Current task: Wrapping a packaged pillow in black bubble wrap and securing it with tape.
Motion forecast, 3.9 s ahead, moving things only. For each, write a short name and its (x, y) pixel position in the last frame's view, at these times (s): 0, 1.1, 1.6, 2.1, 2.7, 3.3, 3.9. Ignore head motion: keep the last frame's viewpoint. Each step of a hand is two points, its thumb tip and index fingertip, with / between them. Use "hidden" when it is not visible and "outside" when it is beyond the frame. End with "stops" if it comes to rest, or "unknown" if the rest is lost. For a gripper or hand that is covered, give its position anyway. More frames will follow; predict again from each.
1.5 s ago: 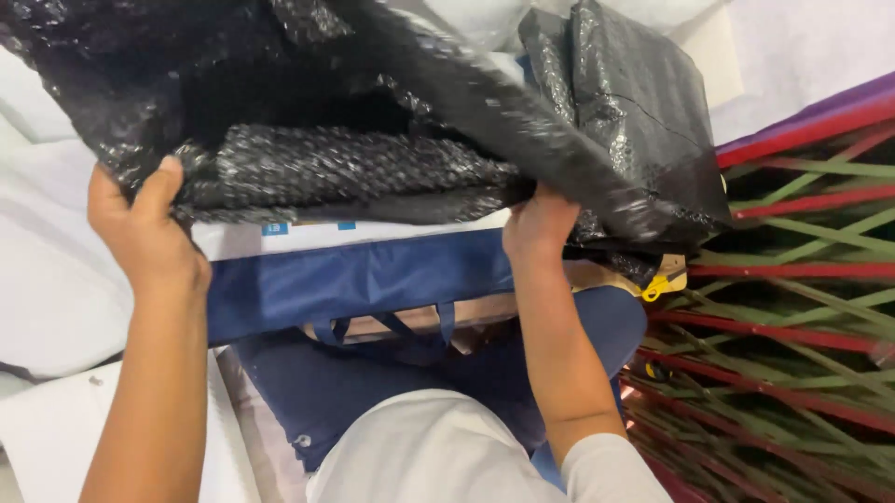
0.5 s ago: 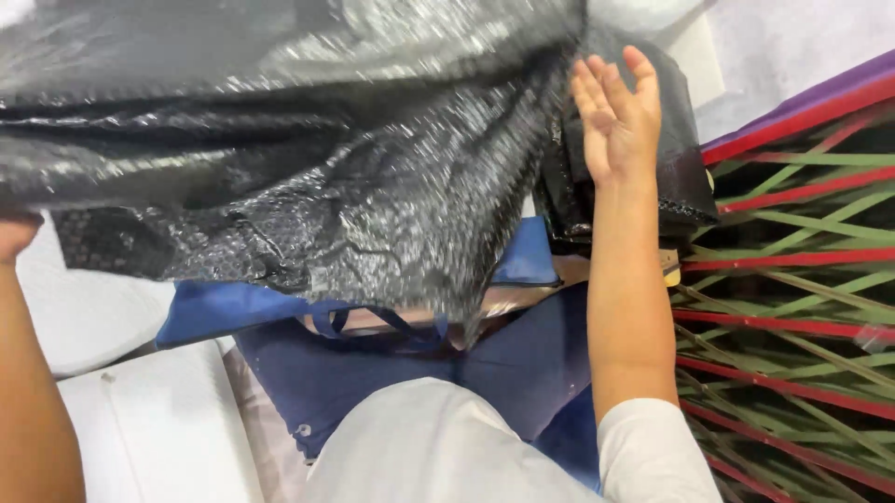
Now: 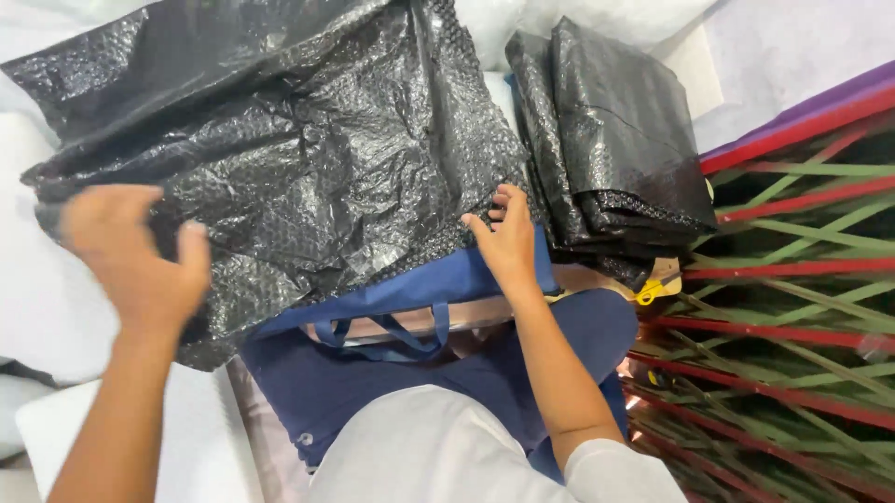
black bubble wrap sheet: (287, 168) (289, 183) (388, 226) (349, 282) (376, 274) (357, 277) (357, 277)
packaged white pillow in clear and blue bag: (406, 286) (406, 286) (406, 286) (406, 286) (406, 286) (337, 141) (291, 6)
right hand: (464, 217)/(501, 190) (569, 228)/(567, 211) (835, 156)/(842, 130) (632, 179)/(669, 130) (525, 165)/(533, 140) (474, 125)/(514, 132) outside

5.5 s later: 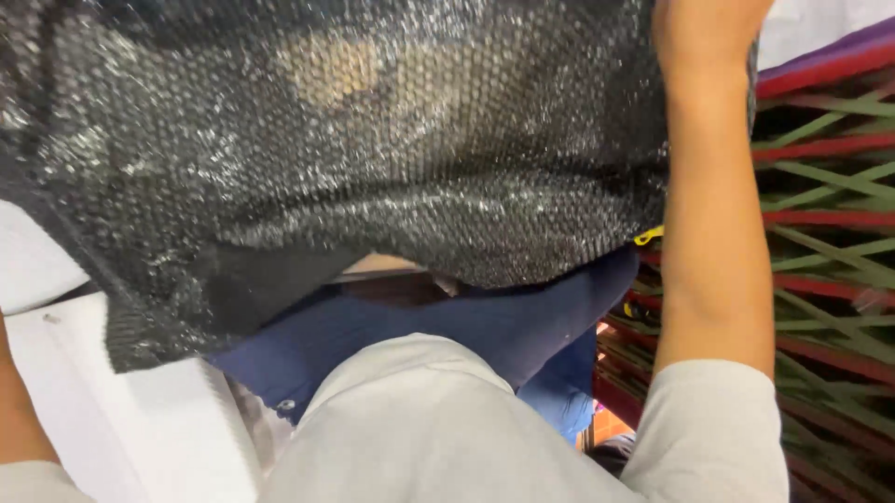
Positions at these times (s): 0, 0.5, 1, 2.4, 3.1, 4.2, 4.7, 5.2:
black bubble wrap sheet: (364, 140) (371, 160) (374, 158) (454, 183) (420, 171) (377, 198) (369, 200) (367, 195)
right hand: (619, 65)/(646, 58) (519, 138)/(545, 76) (507, 181)/(532, 141) (878, 144)/(880, 151) unknown

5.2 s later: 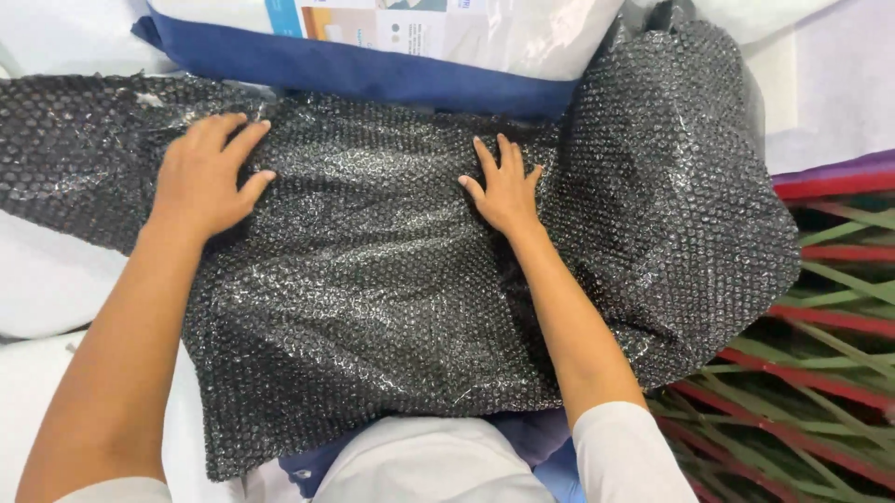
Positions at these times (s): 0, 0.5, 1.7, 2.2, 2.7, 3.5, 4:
black bubble wrap sheet: (406, 251) (412, 256) (413, 230) stops
packaged white pillow in clear and blue bag: (378, 39) (378, 39) hidden hidden (393, 185) (342, 207) (329, 190)
left hand: (262, 168)/(255, 121) (311, 168)/(292, 107) unknown
right hand: (462, 177)/(478, 140) (478, 150)/(496, 127) unknown

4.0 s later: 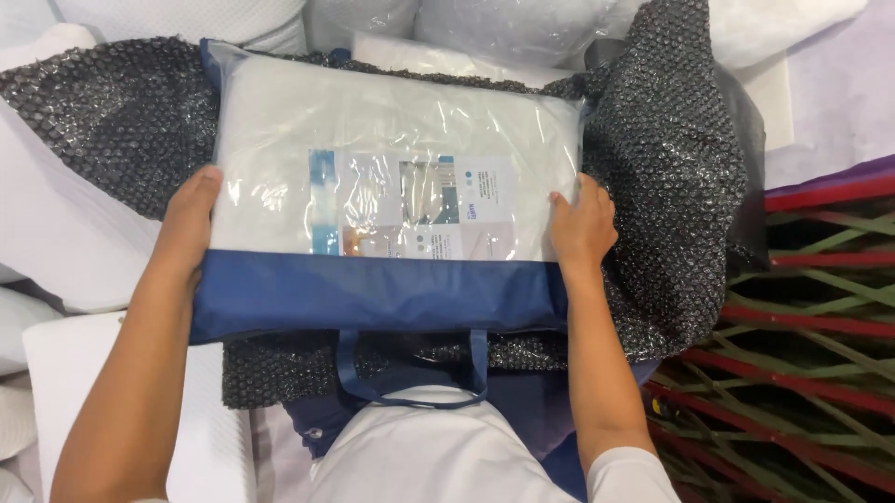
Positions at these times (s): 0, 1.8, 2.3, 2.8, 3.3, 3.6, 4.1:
black bubble wrap sheet: (650, 210) hidden hidden (624, 248) (634, 238) (638, 248) (642, 257)
packaged white pillow in clear and blue bag: (392, 196) (360, 213) (367, 212) (369, 207) (390, 205) (373, 210) (379, 216)
right hand: (557, 196)/(580, 178) (536, 217)/(573, 201) (555, 212)/(563, 209) (676, 260)/(739, 254) (655, 273)/(670, 262) (710, 261)/(735, 245) (475, 342)/(478, 359)

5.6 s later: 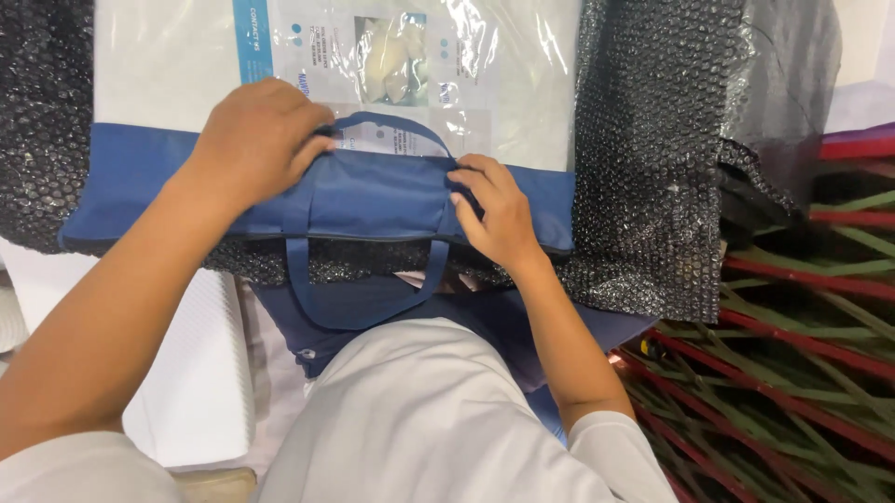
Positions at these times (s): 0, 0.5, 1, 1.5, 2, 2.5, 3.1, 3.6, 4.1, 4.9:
black bubble wrap sheet: (643, 168) (643, 168) (643, 168) (643, 168) (643, 168) (643, 168) (643, 168) (643, 168) (662, 142) (576, 112)
packaged white pillow in clear and blue bag: (336, 91) (333, 89) (328, 52) (337, 84) (335, 75) (334, 76) (336, 87) (328, 85) (329, 90) (313, 89)
left hand: (332, 143)/(326, 122) (338, 221)/(362, 166) (359, 155)/(368, 107) (342, 206)/(362, 162) (340, 205)/(355, 154) (340, 198)/(358, 153) (369, 181)/(322, 119) (399, 152)/(406, 112) (405, 144)/(407, 102) (433, 115)/(453, 94)
right hand: (457, 193)/(452, 176) (435, 240)/(451, 171) (438, 279)/(436, 276) (392, 230)/(402, 203) (412, 243)/(411, 220) (415, 226)/(433, 220) (463, 174)/(463, 167) (567, 177)/(591, 154) (672, 208)/(686, 205) (462, 228)/(474, 182)

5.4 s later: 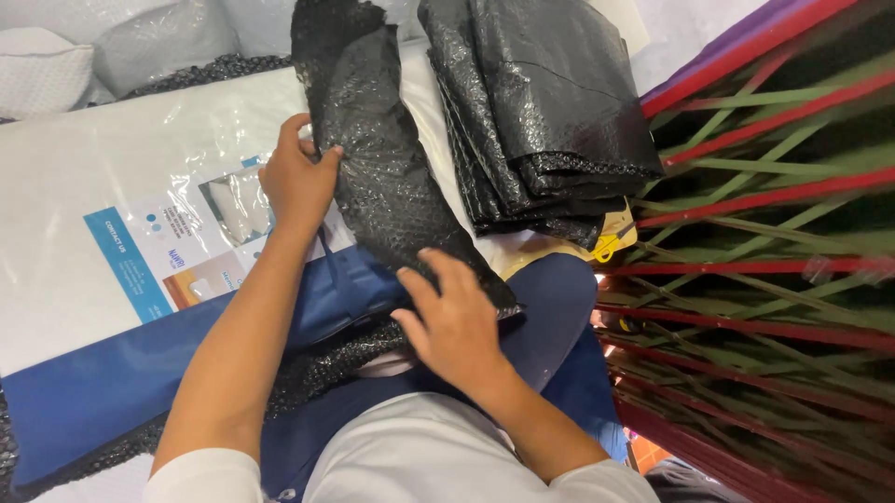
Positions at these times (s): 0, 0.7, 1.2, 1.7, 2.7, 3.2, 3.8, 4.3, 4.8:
black bubble wrap sheet: (385, 175) (383, 213) (381, 216) (368, 205) (466, 180) (469, 180) (433, 201) (393, 238) (386, 205)
packaged white pillow in clear and blue bag: (196, 245) (196, 245) (196, 245) (196, 245) (211, 231) (189, 246) (170, 253) stops
left hand: (336, 153)/(309, 121) (321, 171)/(304, 134) (320, 183)/(304, 141) (315, 168)/(294, 132) (19, 233)/outside outside (111, 232)/(81, 214) (343, 166)/(383, 162) (311, 248)/(311, 230)
right hand: (395, 309)/(403, 270) (415, 293)/(410, 274) (344, 66)/(370, 55) (320, 235)/(327, 180) (523, 120)/(536, 132) (564, 114)/(569, 133) (480, 98)/(477, 124) (386, 167)/(384, 151) (351, 249)/(365, 199)

